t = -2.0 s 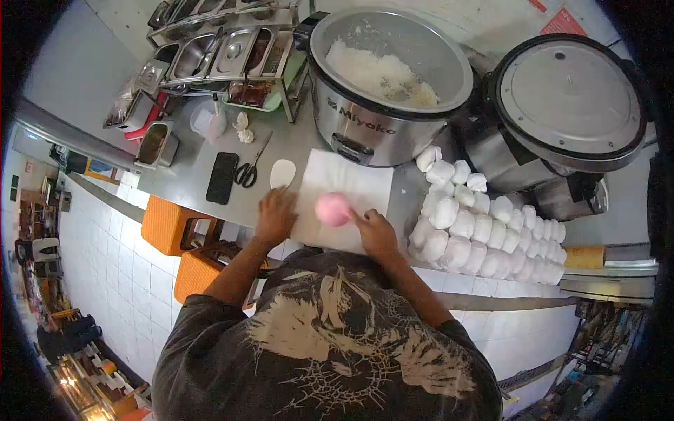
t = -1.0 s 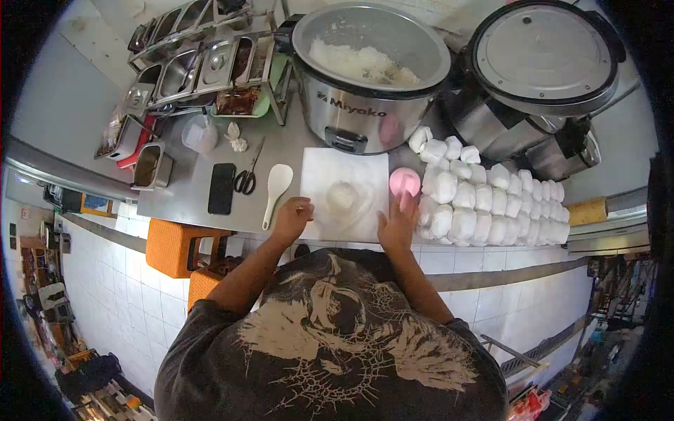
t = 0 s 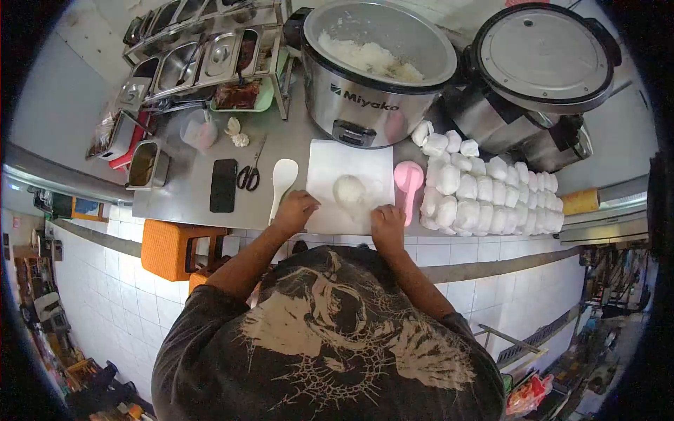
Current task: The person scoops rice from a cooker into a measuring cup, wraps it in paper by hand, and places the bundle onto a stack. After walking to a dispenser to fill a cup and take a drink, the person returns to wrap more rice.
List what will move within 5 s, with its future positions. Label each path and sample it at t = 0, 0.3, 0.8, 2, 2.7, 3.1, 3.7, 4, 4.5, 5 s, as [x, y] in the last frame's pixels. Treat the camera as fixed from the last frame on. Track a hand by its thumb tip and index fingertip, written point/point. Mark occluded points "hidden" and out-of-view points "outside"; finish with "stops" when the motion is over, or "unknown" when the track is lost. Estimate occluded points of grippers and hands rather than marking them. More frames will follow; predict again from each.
white paper rice wrap: [349, 191] [348, 200] [348, 201] [347, 201] [348, 211] [348, 208] [348, 205] [347, 207] [346, 209] [346, 199]
left hand: [314, 213]/[317, 205] [314, 227]/[315, 225] [315, 200]/[310, 202] [327, 172]/[328, 164] [335, 230]/[343, 211] [338, 235]/[339, 206] [334, 208]/[335, 200] [334, 210]/[334, 203] [328, 222]/[334, 215] [334, 204]/[337, 195]
right hand: [371, 222]/[373, 214] [383, 225]/[383, 221] [387, 207]/[390, 207] [376, 218]/[379, 199] [371, 218]/[358, 202] [355, 234]/[366, 205] [365, 208]/[366, 199] [365, 212]/[364, 206] [369, 226]/[366, 217] [365, 202]/[366, 196]

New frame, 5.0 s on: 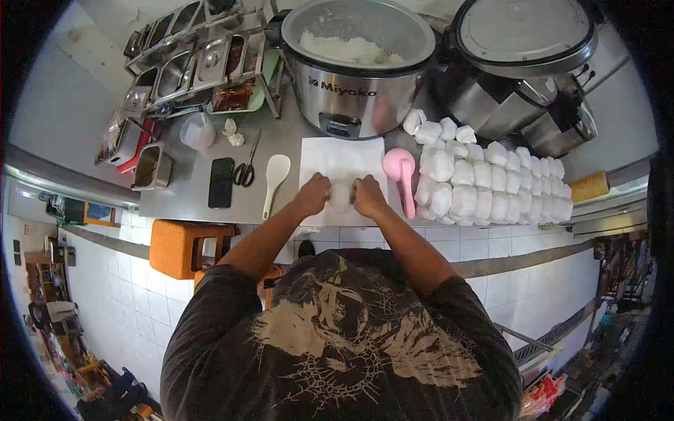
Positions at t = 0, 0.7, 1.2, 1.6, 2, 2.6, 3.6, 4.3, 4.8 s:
pink measuring cup: [399, 166] [399, 166] [399, 166] [399, 166] [399, 166] [399, 166] [395, 161] [342, 35] [339, 68]
white rice paddle: [276, 177] [276, 177] [276, 177] [276, 177] [276, 177] [276, 177] [275, 171] [296, 72] [298, 65]
white paper rice wrap: [340, 193] [375, 211] [464, 240] [535, 187] [568, 179] [568, 192] hidden hidden hidden
left hand: [326, 195]/[328, 186] [364, 208]/[365, 199] [435, 239]/[443, 202] [433, 216]/[423, 208] [330, 266]/[326, 264] [313, 307]/[311, 307] [275, 192]/[261, 180] [288, 82]/[289, 75] [298, 77]/[278, 59]
right hand: [357, 193]/[357, 186] [390, 213]/[387, 204] [470, 248]/[462, 216] [531, 188]/[544, 181] [568, 173]/[573, 179] [571, 188]/[575, 196] [390, 191]/[391, 177] [358, 30]/[356, 25] [350, 63]/[357, 64]

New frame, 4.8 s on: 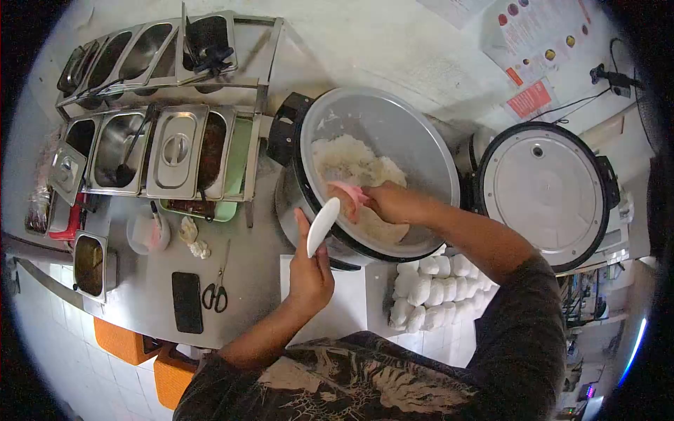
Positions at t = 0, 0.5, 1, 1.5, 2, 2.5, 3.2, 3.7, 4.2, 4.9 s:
pink measuring cup: [345, 198] [419, 191] [421, 213] [430, 201] [363, 301] [323, 309] [385, 284] stops
white rice paddle: [322, 226] [396, 207] [420, 182] [441, 213] [258, 289] [257, 303] stops
white paper rice wrap: [339, 302] [339, 302] [339, 302] [339, 302] [339, 302] [339, 302] [339, 302] [324, 310] [322, 306] [325, 316]
left hand: [321, 245]/[296, 211] [349, 249]/[360, 213] [403, 216]/[407, 189] [419, 242]/[430, 219] [264, 314]/[256, 297] [302, 342]/[305, 326] [305, 340]/[306, 331] [302, 326]/[299, 323] [304, 332]/[300, 325] [302, 346]/[303, 343]
right hand: [365, 203]/[369, 200] [441, 224]/[429, 232] [450, 262]/[439, 264] [455, 253]/[444, 249] [403, 329]/[392, 310] [356, 328]/[342, 318] [368, 323]/[385, 308] [352, 340]/[349, 329] [355, 331]/[351, 318] [363, 331]/[365, 329]

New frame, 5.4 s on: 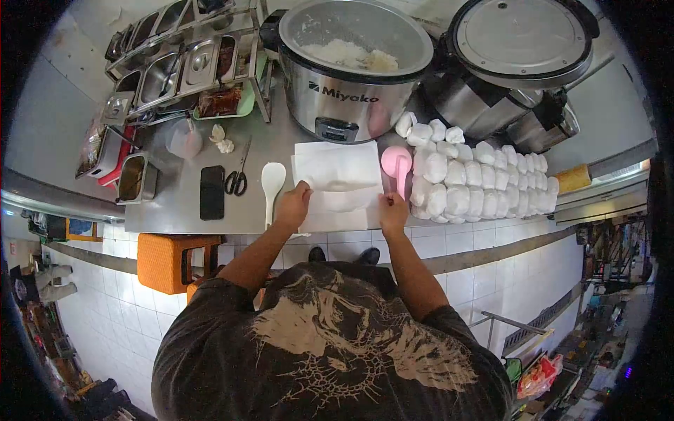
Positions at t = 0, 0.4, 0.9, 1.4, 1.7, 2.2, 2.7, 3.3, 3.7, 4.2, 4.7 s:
white paper rice wrap: [339, 192] [339, 192] [331, 190] [337, 200] [343, 205] [348, 203] [345, 198] [343, 201] [342, 198] [344, 198] [430, 209]
left hand: [311, 191]/[307, 191] [308, 188]/[304, 185] [312, 159]/[311, 152] [321, 183]/[322, 177] [312, 188]/[314, 184] [337, 225]/[342, 199] [325, 217]/[327, 197] [327, 207]/[326, 200] [322, 204]/[326, 198] [325, 193]/[332, 185] [388, 205]/[392, 196]
right hand: [381, 197]/[385, 198] [350, 223]/[344, 207] [360, 206]/[357, 189] [348, 168]/[338, 161] [362, 169]/[357, 168] [351, 216]/[350, 194] [355, 217]/[356, 205] [356, 206]/[356, 200] [360, 207]/[357, 200] [354, 200]/[355, 194] [424, 210]/[424, 203]

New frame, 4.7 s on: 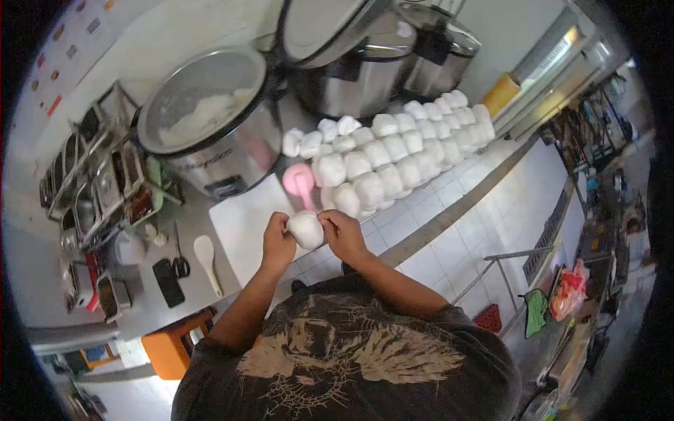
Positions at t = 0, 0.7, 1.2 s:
white paper rice wrap: [305, 229] [415, 188] [481, 110]
left hand: [293, 233]/[291, 223] [395, 206]/[377, 180] [312, 247]/[307, 248]
right hand: [322, 224]/[321, 217] [429, 180]/[412, 170] [473, 103]/[480, 107]

